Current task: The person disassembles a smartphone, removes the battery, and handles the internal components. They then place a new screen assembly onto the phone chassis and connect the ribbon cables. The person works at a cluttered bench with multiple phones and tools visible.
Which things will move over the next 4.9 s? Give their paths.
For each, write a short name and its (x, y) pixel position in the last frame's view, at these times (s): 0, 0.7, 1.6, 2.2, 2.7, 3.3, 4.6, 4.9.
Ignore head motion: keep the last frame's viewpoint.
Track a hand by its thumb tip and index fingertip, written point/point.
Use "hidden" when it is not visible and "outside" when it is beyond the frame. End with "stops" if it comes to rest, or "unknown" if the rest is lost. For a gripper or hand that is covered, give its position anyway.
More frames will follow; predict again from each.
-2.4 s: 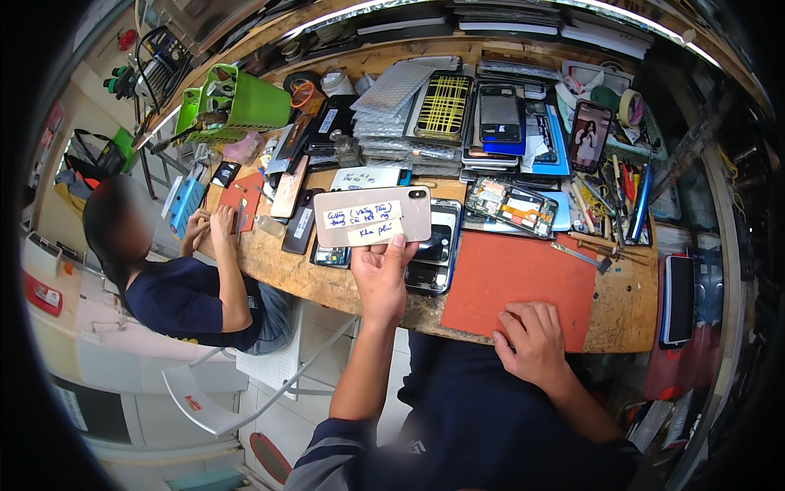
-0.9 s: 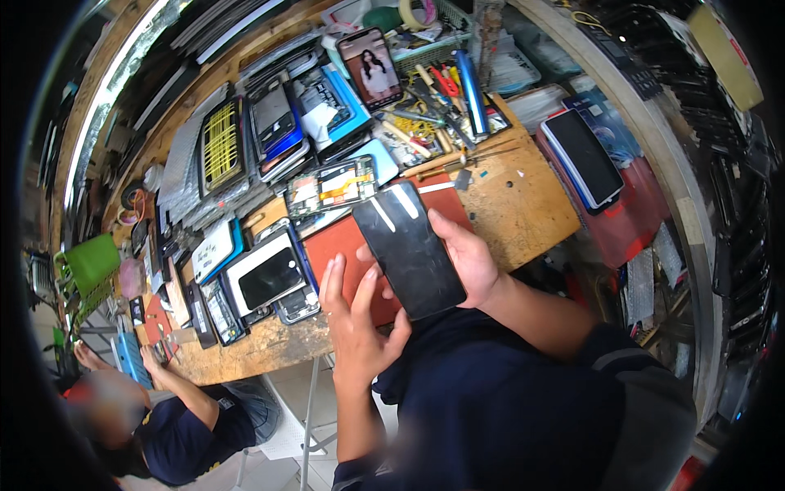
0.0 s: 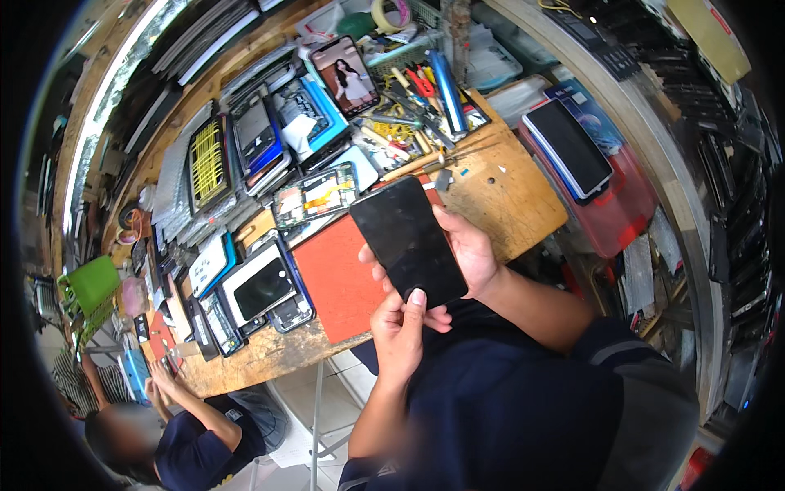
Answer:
gold smartphone with handwritten label: (408, 245) (214, 337) (203, 314) stops
metal clamp tool with rod: hidden hidden hidden outside (247, 448) (649, 229) hidden hidden
left hand: (422, 295)/(429, 285) (231, 352)/(239, 347) (221, 315)/(224, 323) outside (289, 442)/(274, 414) (428, 287)/(430, 278) (424, 284)/(424, 284) (437, 288)/(435, 288)
right hand: (435, 204)/(370, 220) (403, 282)/(383, 266) (410, 271)/(397, 261) (409, 280)/(395, 272) (389, 364)/(356, 350) (631, 246)/(649, 236) (351, 47)/(360, 44) (329, 199)/(320, 170)

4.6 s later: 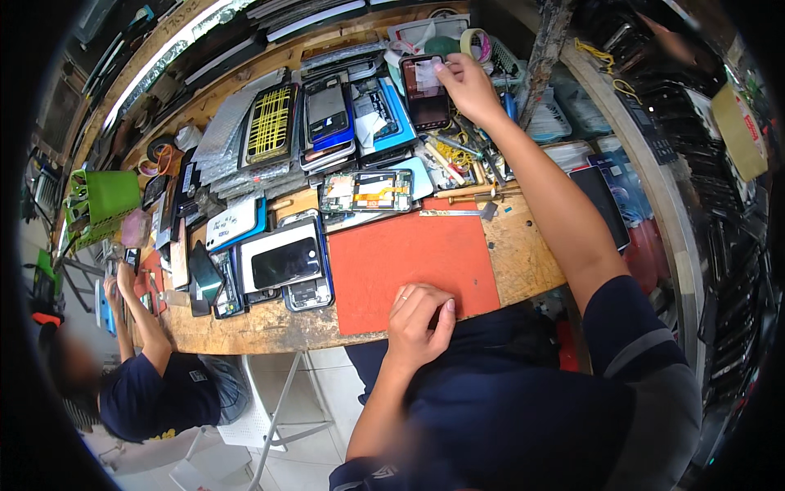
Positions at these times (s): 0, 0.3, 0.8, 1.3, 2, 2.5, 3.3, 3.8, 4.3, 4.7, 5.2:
opened phone with exposed internals and MH label: (365, 190) (362, 193) (370, 213) (367, 275) (361, 278) (368, 284) (368, 295) (368, 297) (371, 294) (380, 305) (389, 291)
left hand: (446, 301)/(447, 300) (457, 307)/(457, 306) (417, 314)/(417, 307) (357, 295)/(355, 272) (372, 312)/(358, 287) (352, 308)/(350, 279) (356, 322)/(347, 287) (361, 325)/(350, 292) (357, 316)/(354, 287) (365, 308)/(366, 289) (370, 298)/(382, 286)
right hand: (436, 66)/(442, 66) (377, 198)/(377, 169) (406, 242)/(401, 197) (434, 285)/(426, 272) (425, 294)/(428, 289) (430, 301)/(414, 294) (430, 323)/(419, 317) (427, 327)/(419, 321) (429, 326)/(421, 319) (422, 321)/(419, 315) (400, 308)/(403, 267)

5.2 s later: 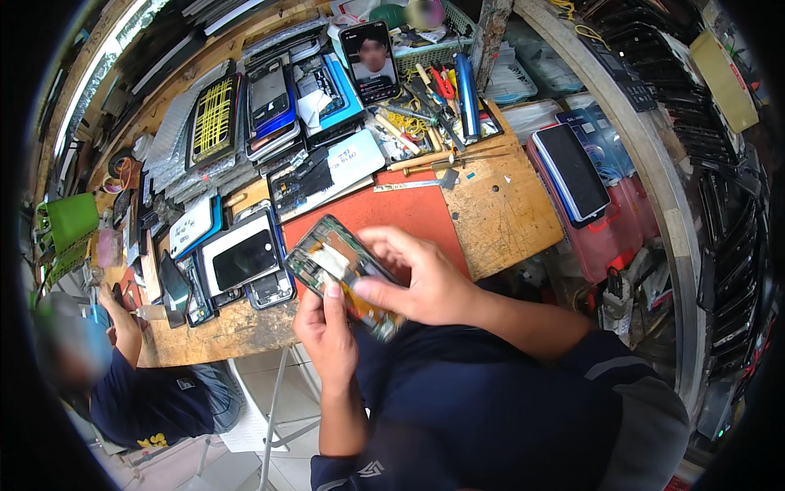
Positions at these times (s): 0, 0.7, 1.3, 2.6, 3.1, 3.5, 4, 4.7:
opened phone with exposed internals and MH label: (347, 277) (365, 307) (305, 176) (343, 176) (345, 177) (344, 175) stops
left hand: (329, 287)/(341, 272) (349, 297)/(348, 284) (284, 142)/(291, 135) (348, 137)/(344, 134) (349, 140)/(344, 137) (350, 138)/(347, 138) stops
right hand: (360, 294)/(358, 249) (380, 287)/(345, 312) (326, 143)/(290, 201) (377, 146)/(322, 180) (379, 149)/(324, 183) (379, 147)/(323, 178) (379, 147)/(323, 177) (384, 143)/(332, 179)

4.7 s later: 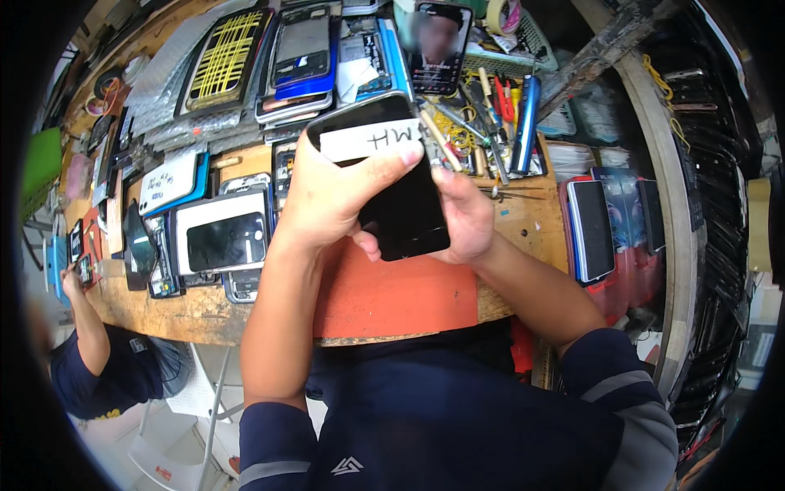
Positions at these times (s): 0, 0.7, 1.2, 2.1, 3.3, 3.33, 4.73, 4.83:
opened phone with exposed internals and MH label: (381, 177) (379, 176) (380, 177) (379, 175) (417, 156) (417, 152) (397, 159) (394, 160)
left hand: (415, 151)/(406, 139) (410, 148)/(402, 138) (408, 146)/(401, 139) (401, 141)/(393, 133) (379, 160)/(358, 62) (380, 161)/(356, 59) (321, 102)/(326, 67) (280, 82)/(302, 77)
right hand: (440, 159)/(364, 181) (437, 163)/(355, 180) (437, 161)/(355, 179) (427, 158)/(358, 183) (468, 127)/(383, 131) (467, 127)/(382, 132) (454, 143)/(363, 151) (453, 145)/(365, 154)

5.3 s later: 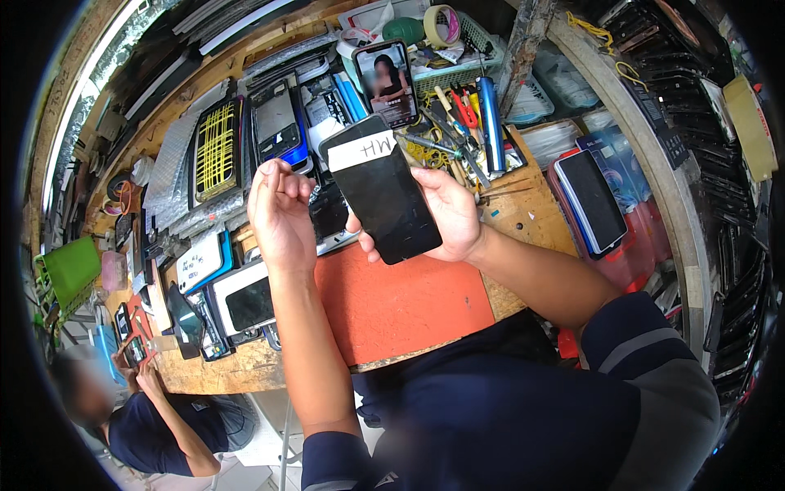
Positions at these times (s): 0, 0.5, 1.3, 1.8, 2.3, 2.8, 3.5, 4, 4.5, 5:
opened phone with exposed internals and MH label: (381, 190) (400, 188) (402, 274) (396, 300) stops
bubble wrap sleeve: hidden hidden hidden hidden hidden hidden (201, 280) (273, 365) (269, 360) (293, 319)
replacement screen with copper-colored back: hidden hidden hidden hidden hidden hidden (197, 286) (272, 366) (268, 360) (292, 321)
left hand: (265, 164)/(282, 168) (303, 158)/(315, 160) (272, 132)/(288, 138) (198, 232)/(204, 231) (203, 220)/(205, 220) (199, 236)/(198, 240) (168, 305)/(178, 299) (236, 389)/(244, 389) (236, 396)/(242, 392) (291, 371)/(283, 340)
right hand: (420, 162)/(351, 185) (439, 162)/(368, 182) (420, 307)/(401, 258) (254, 260)/(212, 241) (206, 203)/(183, 201) (205, 197)/(177, 194) (210, 205)/(183, 200) (223, 234)/(179, 213) (204, 224)/(172, 213) (341, 370)/(330, 362)

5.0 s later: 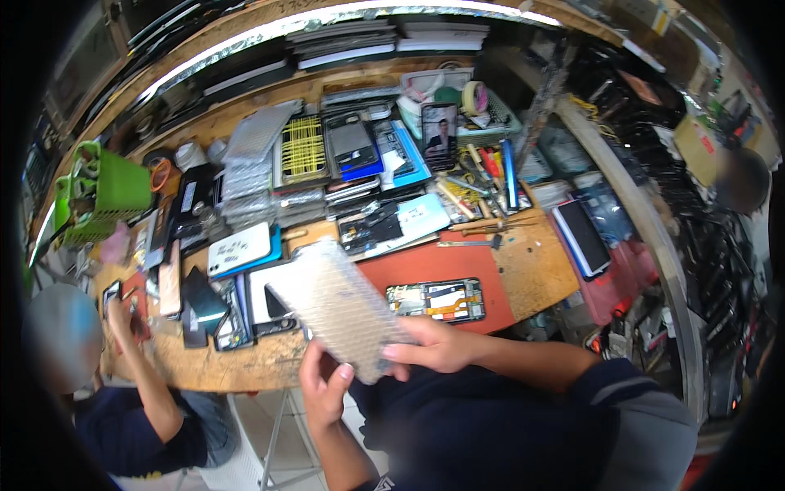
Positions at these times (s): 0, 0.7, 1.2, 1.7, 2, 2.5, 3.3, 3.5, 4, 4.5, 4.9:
bubble wrap sleeve: (340, 309) (459, 285) (408, 289) (255, 249) (295, 257) (313, 257) stops
replacement screen with copper-colored back: (340, 309) (462, 284) (417, 288) (424, 286) (426, 267) (412, 290) (433, 300) (444, 294) (460, 288) (458, 278) (471, 248)
left hand: (330, 358)/(323, 330) (246, 165)/(228, 145) (358, 258)/(347, 256) (223, 219)/(221, 219) (289, 273)/(275, 259) (419, 300)/(411, 285) (439, 311)/(433, 298) (452, 308)/(453, 302) (402, 281)/(416, 288) (384, 271)/(395, 278) (477, 329)/(461, 283)
right hand: (384, 358)/(367, 355) (485, 330)/(468, 329) (460, 321)/(443, 317) (466, 309)/(454, 306) (467, 303)/(461, 292) (478, 271)/(459, 264) (502, 263)/(495, 263) (484, 302)/(479, 295) (499, 293)/(491, 297) (503, 279)/(495, 279) (508, 251)/(500, 249)

